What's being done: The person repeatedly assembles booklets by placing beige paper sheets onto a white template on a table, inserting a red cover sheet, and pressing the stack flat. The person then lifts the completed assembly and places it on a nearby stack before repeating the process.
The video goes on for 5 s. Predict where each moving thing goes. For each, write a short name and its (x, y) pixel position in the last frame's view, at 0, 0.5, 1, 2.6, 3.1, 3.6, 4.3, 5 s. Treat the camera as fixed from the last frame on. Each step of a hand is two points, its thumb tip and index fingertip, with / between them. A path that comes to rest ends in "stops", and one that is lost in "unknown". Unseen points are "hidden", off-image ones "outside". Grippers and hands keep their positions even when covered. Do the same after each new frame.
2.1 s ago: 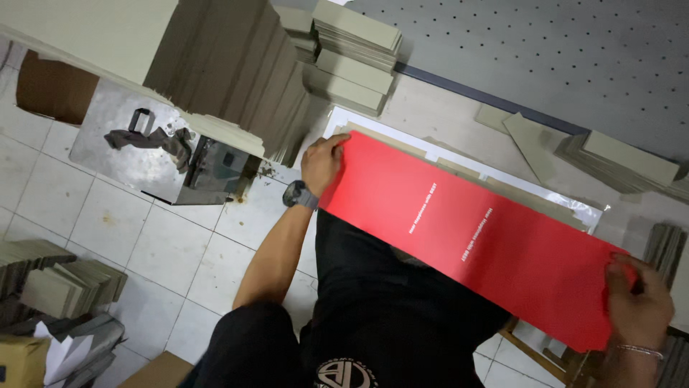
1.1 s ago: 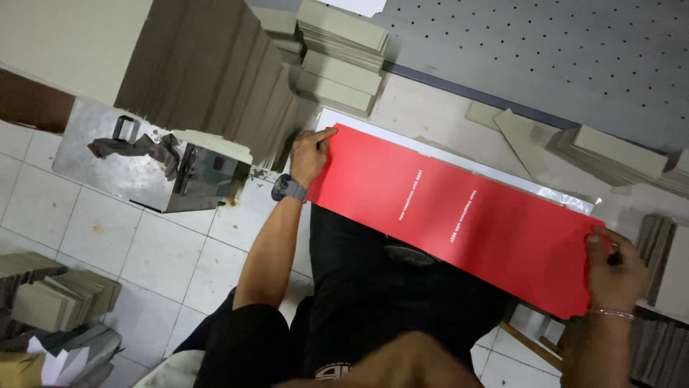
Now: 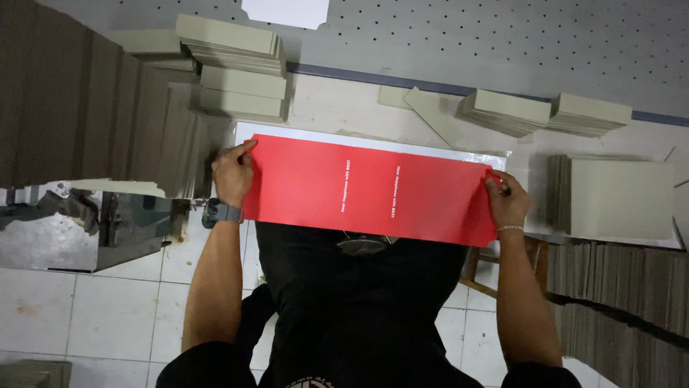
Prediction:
red cover sheet with white back: (368, 189) (370, 191) (372, 191) (380, 197) stops
left hand: (247, 157)/(255, 141) (250, 154)/(256, 140) (281, 153)/(254, 138) (321, 162)/(301, 131) (323, 163)/(302, 134) stops
right hand: (486, 181)/(492, 172) (485, 178)/(492, 171) (465, 171)/(502, 158) (446, 184)/(478, 162) (343, 176)/(363, 151) unknown

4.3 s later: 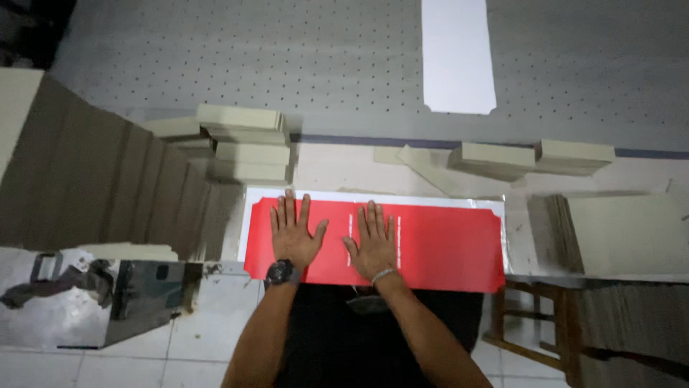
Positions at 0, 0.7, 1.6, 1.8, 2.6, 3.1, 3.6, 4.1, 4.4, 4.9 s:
red cover sheet with white back: (375, 244) (375, 244) (375, 244) (375, 244) (367, 245) (366, 201) (401, 52) (532, 83) stops
narrow beige cardboard strip: (427, 170) (427, 170) (427, 170) (427, 170) (427, 170) (427, 170) (427, 170) (418, 158) (418, 163) (441, 182)
left hand: (324, 221)/(303, 196) (324, 221)/(303, 196) (324, 221)/(304, 195) (324, 221)/(304, 195) (278, 272)/(289, 248) (245, 202)/(245, 194) (233, 13)/outside (374, 152)/(376, 130) (379, 157)/(381, 148) (366, 175)/(356, 157)
right hand: (340, 237)/(359, 208) (445, 227)/(471, 206) (341, 235)/(361, 208) (340, 235)/(360, 207) (484, 282)/(473, 255) (526, 226)/(525, 211) (569, 67)/(575, 65) (413, 174)/(431, 169) (422, 183)/(436, 172) (433, 198)/(450, 187)

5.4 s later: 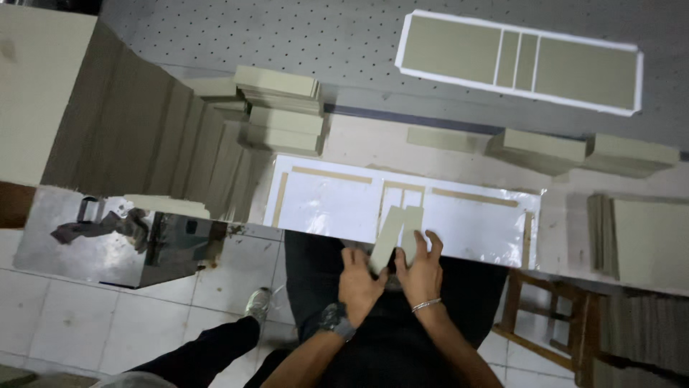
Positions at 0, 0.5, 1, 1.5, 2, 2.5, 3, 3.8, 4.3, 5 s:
narrow beige cardboard strip: (386, 239) (387, 234) (390, 216) stops
narrow beige cardboard strip: (410, 235) (409, 232) (410, 220) stops
large beige cardboard panel: (655, 244) (655, 244) (655, 244) (655, 244) (655, 244) (677, 239) (684, 241) (501, 243) (423, 258) (397, 253)
large beige cardboard panel: hidden hidden hidden hidden hidden hidden hidden (510, 248) (429, 263) (421, 268)
left hand: (385, 270)/(367, 261) (388, 279)/(389, 225) (388, 263)/(392, 209) (396, 268)/(404, 206) (577, 278)/(603, 234) (632, 288)/(637, 245) (659, 288)/(649, 257) (488, 195)/(486, 197) (409, 201)/(414, 192) (366, 218)/(359, 214)
right hand: (399, 252)/(416, 233) (398, 243)/(408, 224) (402, 226)/(413, 203) (433, 228)/(450, 205) (623, 287)/(671, 264) (623, 294)/(654, 265) (656, 275)/(664, 251) (567, 252)/(556, 266) (471, 258)/(463, 264) (461, 263)/(457, 268)

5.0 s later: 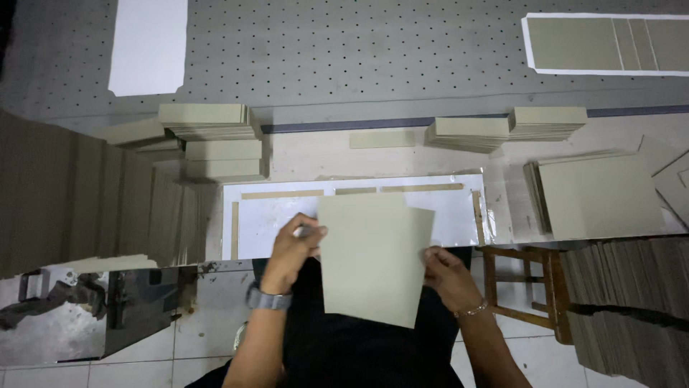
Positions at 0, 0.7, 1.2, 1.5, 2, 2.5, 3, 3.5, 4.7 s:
red cover sheet with white back: (150, 38) (150, 38) (150, 38) (150, 38) (150, 38) (150, 38) (150, 38) (150, 38) outside
large beige cardboard panel: (364, 257) (284, 233) (286, 232) (290, 234) (289, 231) stops
large beige cardboard panel: (388, 266) (433, 225) stops
left hand: (324, 229)/(317, 226) (257, 264)/(251, 265) (264, 262)/(259, 267) (267, 263)/(261, 273) (267, 258)/(261, 270) (286, 244)/(276, 240) (327, 213)/(321, 197) stops
right hand: (426, 252)/(423, 258) (442, 252)/(451, 251) (438, 249)/(444, 253) (445, 266)/(450, 266) (320, 242)/(325, 213) (383, 219)/(389, 194) (388, 221)/(397, 197) (340, 153)/(349, 121) (347, 66)/(328, 47)

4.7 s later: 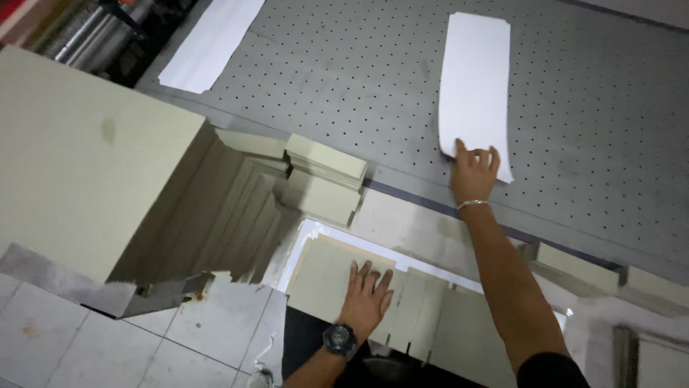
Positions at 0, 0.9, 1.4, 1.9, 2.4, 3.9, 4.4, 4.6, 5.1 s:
red cover sheet with white back: (476, 92) (518, 343) outside (436, 354) (422, 332) (415, 313) stops
left hand: (393, 291)/(391, 270) (411, 228)/(434, 215) (370, 255)/(371, 230) (314, 250)/(301, 244) (311, 241)/(301, 236) (306, 240)/(296, 235) (354, 254)/(349, 230) (371, 267)/(359, 237) (372, 268)/(359, 236)
right hand: (468, 160)/(459, 138) outside outside (584, 373)/(589, 368) (562, 359)/(570, 353) (538, 334)/(549, 326) (446, 303)/(478, 287) (366, 288)/(388, 263) (501, 329)/(533, 314)

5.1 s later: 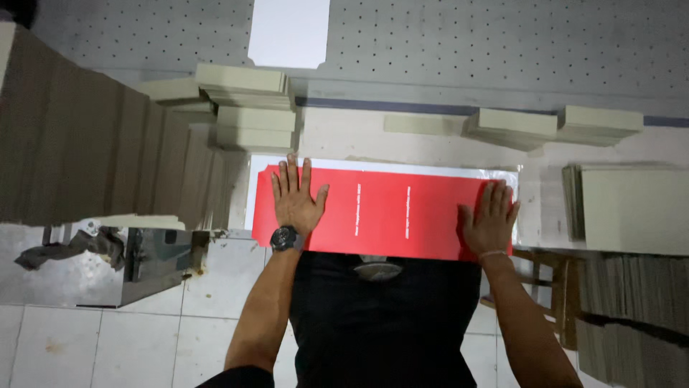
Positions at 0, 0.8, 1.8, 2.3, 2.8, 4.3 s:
red cover sheet with white back: (383, 213) (383, 213) (392, 201) (593, 42) (675, 26) (675, 26)
narrow beige cardboard strip: hidden hidden hidden (581, 42) (685, 22) (685, 22)
narrow beige cardboard strip: hidden hidden hidden (609, 42) outside outside
large beige cardboard panel: hidden hidden hidden (496, 39) (624, 22) (624, 22)
narrow beige cardboard strip: (418, 125) (418, 125) (418, 125) (418, 125) (422, 128) (378, 218)
narrow beige cardboard strip: (603, 119) (603, 119) (603, 119) (603, 119) (603, 119) (425, 164)
left hand: (330, 189)/(308, 163) (330, 190)/(309, 164) (269, 217)/(276, 201) (407, 19)/outside (402, 122)/(402, 100) (388, 244)/(365, 228)
right hand: (462, 208)/(489, 188) (352, 206)/(374, 179) (530, 235)/(524, 220) outside (632, 136)/(648, 128) (434, 166)/(434, 166)

